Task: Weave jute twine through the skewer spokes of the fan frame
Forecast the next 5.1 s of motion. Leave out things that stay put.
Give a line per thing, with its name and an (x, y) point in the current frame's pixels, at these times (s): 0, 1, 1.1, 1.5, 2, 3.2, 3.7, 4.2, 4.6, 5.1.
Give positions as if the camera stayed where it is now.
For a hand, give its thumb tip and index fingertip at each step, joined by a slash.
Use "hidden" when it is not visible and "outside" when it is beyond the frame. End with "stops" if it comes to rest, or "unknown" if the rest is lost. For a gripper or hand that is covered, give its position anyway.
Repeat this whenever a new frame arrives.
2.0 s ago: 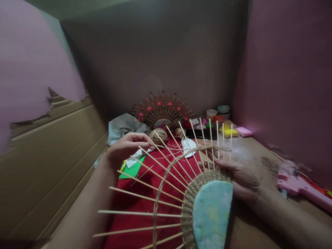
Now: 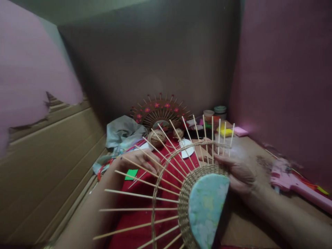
skewer fan frame with blue floral center: (186, 187) (187, 185) (186, 184) (183, 184) (177, 191) (184, 180) (184, 180) (184, 177) (185, 173) (190, 168)
jute twine strand: hidden (167, 157) (166, 158) (166, 158) (160, 164) (153, 155) (153, 155) (155, 153) (160, 167) (160, 162)
right hand: (212, 158)/(203, 147) (210, 157)/(204, 150) (210, 157)/(205, 147) (211, 160)/(203, 156) (214, 185)/(191, 159) (211, 173)/(196, 153) (211, 172)/(195, 153) (210, 170)/(197, 156) (212, 167)/(207, 160) (211, 161)/(208, 157)

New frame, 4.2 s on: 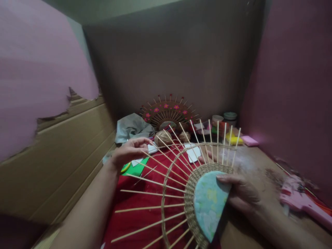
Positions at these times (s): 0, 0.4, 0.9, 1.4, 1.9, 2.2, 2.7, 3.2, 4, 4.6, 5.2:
skewer fan frame with blue floral center: (190, 182) (191, 178) (196, 173) (195, 172) (194, 172) (194, 171) (194, 170) (199, 165) (199, 164) (196, 166) (194, 166)
jute twine strand: (162, 154) (167, 168) (167, 164) (162, 150) (162, 151) (162, 150) (162, 153) (169, 168) (171, 165) (173, 164) (172, 161)
left hand: (149, 153)/(154, 146) (163, 171)/(165, 171) (159, 167)/(162, 166) (147, 148)/(151, 155) (147, 151)/(147, 149) (147, 150)/(148, 149) (147, 151)/(150, 147) (165, 171)/(165, 172) (170, 162)/(178, 156) (172, 165)/(176, 164) (173, 161)/(176, 159)
right hand: (218, 179)/(204, 162) (220, 175)/(215, 168) (218, 169)/(216, 165) (217, 169)/(216, 164) (216, 169)/(217, 161) (216, 168)/(217, 161) (217, 168)/(219, 158) (222, 164)/(222, 160) (221, 164)/(223, 158) (219, 166)/(220, 162) (218, 170)/(218, 163)

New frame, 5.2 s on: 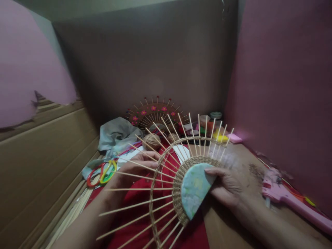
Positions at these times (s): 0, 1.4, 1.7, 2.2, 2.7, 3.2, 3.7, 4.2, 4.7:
skewer fan frame with blue floral center: (182, 169) (183, 167) (186, 163) (187, 161) (189, 159) (190, 156) (193, 152) (199, 147) (201, 145)
jute twine strand: (158, 167) (157, 164) (157, 160) (150, 154) (151, 153) (154, 156) (160, 172) (161, 165) (155, 153)
left hand: (159, 167)/(163, 165) (157, 167)/(161, 163) (149, 162)/(153, 161) (135, 149)/(141, 158) (134, 153)/(135, 153) (141, 159)/(143, 157) (161, 174)/(162, 176) (149, 169)/(153, 170) (139, 155)/(142, 160)
right hand: (206, 171)/(205, 165) (204, 182)/(198, 169) (204, 175)/(198, 162) (204, 173)/(197, 160) (204, 171)/(198, 158) (206, 169)/(201, 157) (208, 164)/(206, 154) (208, 165)/(206, 153) (209, 163)/(210, 151)

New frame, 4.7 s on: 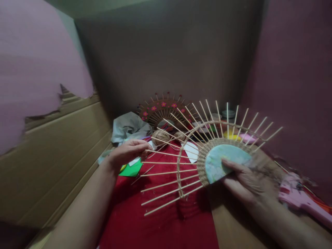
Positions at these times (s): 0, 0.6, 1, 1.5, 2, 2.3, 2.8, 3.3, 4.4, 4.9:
skewer fan frame with blue floral center: (212, 142) (211, 144) (209, 145) (209, 144) (207, 145) (206, 145) (206, 148) (205, 149) stops
jute twine strand: (165, 147) (165, 148) (173, 173) (172, 168) (172, 161) (170, 162) (168, 168) (168, 168) (165, 166) (166, 165)
left hand: (150, 148)/(152, 153) (149, 157)/(157, 150) (169, 177)/(171, 177) (167, 170)/(172, 165) (167, 162)/(175, 153) (168, 161)/(175, 153) (172, 165)/(176, 159) (170, 169)/(173, 161) (167, 169)/(168, 164) (167, 167)/(168, 163)
right hand: (220, 161)/(222, 149) (219, 161)/(219, 149) (219, 163)/(218, 150) (220, 163)/(220, 150) (218, 162)/(218, 153) (217, 163)/(216, 154) (220, 178)/(215, 165) (210, 183)/(202, 173) (210, 186)/(203, 163) (207, 185)/(204, 177)

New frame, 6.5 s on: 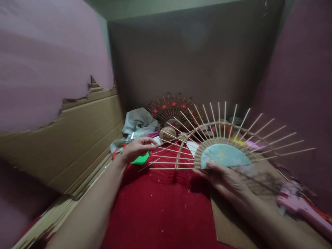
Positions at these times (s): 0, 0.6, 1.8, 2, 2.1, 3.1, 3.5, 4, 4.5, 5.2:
skewer fan frame with blue floral center: (214, 140) (211, 139) (209, 139) (210, 139) (211, 138) (212, 128) (212, 129) (207, 131) (205, 133) (211, 133)
jute twine strand: (167, 146) (167, 152) (176, 165) (177, 164) (178, 163) (166, 147) (165, 146) (169, 160) (172, 164) (175, 156)
left hand: (156, 147)/(157, 146) (158, 156)/(156, 157) (170, 172)/(178, 166) (172, 166)/(179, 161) (174, 165)/(179, 165) (156, 150)/(156, 149) (153, 149)/(155, 149) (166, 166)/(168, 167) (174, 177)/(176, 178) (177, 157)/(179, 156)
right hand: (207, 163)/(211, 161) (206, 162)/(210, 160) (207, 165)/(207, 156) (208, 165)/(208, 153) (208, 164)/(208, 152) (198, 149)/(201, 146) (199, 148)/(203, 146) (197, 152)/(201, 148) (196, 154)/(199, 149) (200, 151)/(206, 148)

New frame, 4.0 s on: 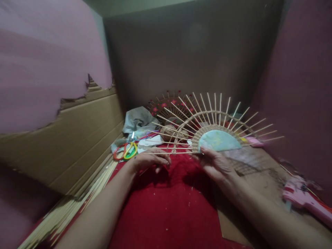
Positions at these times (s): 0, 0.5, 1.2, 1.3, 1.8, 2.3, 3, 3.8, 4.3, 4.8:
skewer fan frame with blue floral center: (209, 128) (207, 130) (213, 130) (213, 130) (213, 131) (213, 131) (212, 134) (213, 133) (207, 136) (207, 143)
jute twine strand: (172, 158) (174, 162) (177, 154) (178, 154) (177, 150) (177, 150) (170, 146) (166, 151) (175, 157) (178, 164)
left hand: (168, 164)/(170, 166) (176, 175)/(179, 176) (180, 155)/(181, 154) (180, 154)/(182, 154) (177, 148)/(179, 163) (177, 149)/(180, 157) (163, 150)/(161, 154) (159, 149)/(156, 147) (174, 159)/(174, 159) (182, 165)/(182, 164)
right hand: (200, 149)/(204, 145) (199, 151)/(202, 146) (202, 148)/(208, 145) (202, 148)/(208, 146) (202, 148)/(208, 146) (193, 149)/(190, 145) (191, 152)/(193, 150) (192, 153)/(193, 152) (193, 157)/(194, 154) (191, 164)/(192, 163)

